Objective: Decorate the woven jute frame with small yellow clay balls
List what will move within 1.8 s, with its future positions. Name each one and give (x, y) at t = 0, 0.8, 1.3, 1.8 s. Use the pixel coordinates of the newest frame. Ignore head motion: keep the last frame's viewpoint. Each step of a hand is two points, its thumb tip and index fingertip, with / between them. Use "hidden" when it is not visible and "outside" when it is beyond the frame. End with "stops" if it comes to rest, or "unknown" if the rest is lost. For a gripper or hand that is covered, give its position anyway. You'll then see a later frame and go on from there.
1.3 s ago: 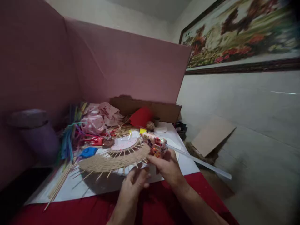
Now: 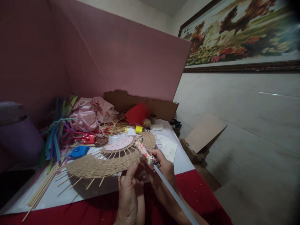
fan-shaped woven jute frame: (115, 164) (112, 167) (111, 168) (109, 170)
floral hot glue gun: (147, 156) (159, 159) (165, 183) (145, 179)
right hand: (144, 160)/(146, 156) (153, 162)/(155, 156) (154, 186)/(152, 186) (143, 178)/(142, 167)

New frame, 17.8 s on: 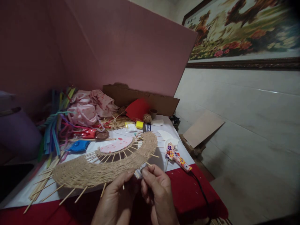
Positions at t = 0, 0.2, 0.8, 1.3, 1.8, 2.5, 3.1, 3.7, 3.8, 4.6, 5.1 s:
fan-shaped woven jute frame: (109, 168) (109, 168) (110, 169) (110, 164) (108, 141) (112, 126) (110, 121) (109, 120) (108, 120) (104, 120) (104, 120)
right hand: (144, 169)/(144, 178) (145, 174)/(141, 179) (142, 176)/(136, 176) (160, 161)/(164, 149) (144, 134)/(142, 136) (142, 124)/(136, 123) (138, 118)/(133, 111) (128, 121)/(118, 111) (128, 121)/(117, 110) (124, 119)/(116, 107) (130, 120)/(121, 105)

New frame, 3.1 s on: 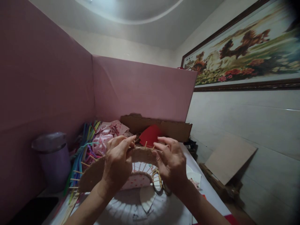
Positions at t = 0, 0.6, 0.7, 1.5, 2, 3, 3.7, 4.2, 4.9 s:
fan-shaped woven jute frame: (134, 156) (132, 155) (132, 155) (129, 155) (129, 155) (128, 156) (128, 157) (128, 158) (128, 160)
left hand: (131, 149)/(137, 137) (134, 147)/(139, 137) (133, 147)/(138, 138) (134, 148)/(140, 141) (132, 148)/(139, 141) (135, 148)/(140, 140) (135, 147)/(140, 141) (131, 152)/(140, 142) (137, 154)/(140, 140)
right hand: (157, 152)/(153, 146) (148, 155)/(140, 146) (148, 155)/(139, 145) (145, 154)/(139, 143) (150, 155)/(144, 142) (148, 155)/(143, 142) (150, 155)/(145, 141) (149, 158)/(144, 144) (154, 159)/(156, 143)

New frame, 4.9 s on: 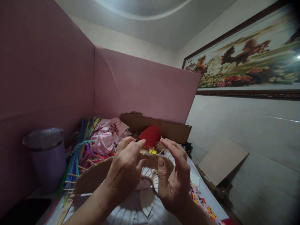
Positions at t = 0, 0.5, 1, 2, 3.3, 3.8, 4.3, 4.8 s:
fan-shaped woven jute frame: (134, 162) (133, 163) (131, 163) (130, 163) (128, 160) (125, 159) stops
left hand: (143, 156)/(147, 142) (141, 156)/(146, 143) (139, 155)/(146, 144) (140, 155)/(147, 145) (132, 151)/(135, 148) (130, 149)/(131, 147) (133, 149)/(132, 148) (133, 149)/(132, 149)
right hand: (163, 163)/(170, 147) (155, 164)/(154, 148) (150, 159)/(146, 144) (149, 156)/(145, 142) (150, 163)/(150, 147) (147, 164)/(144, 147) (144, 166)/(138, 148) (142, 169)/(133, 154)

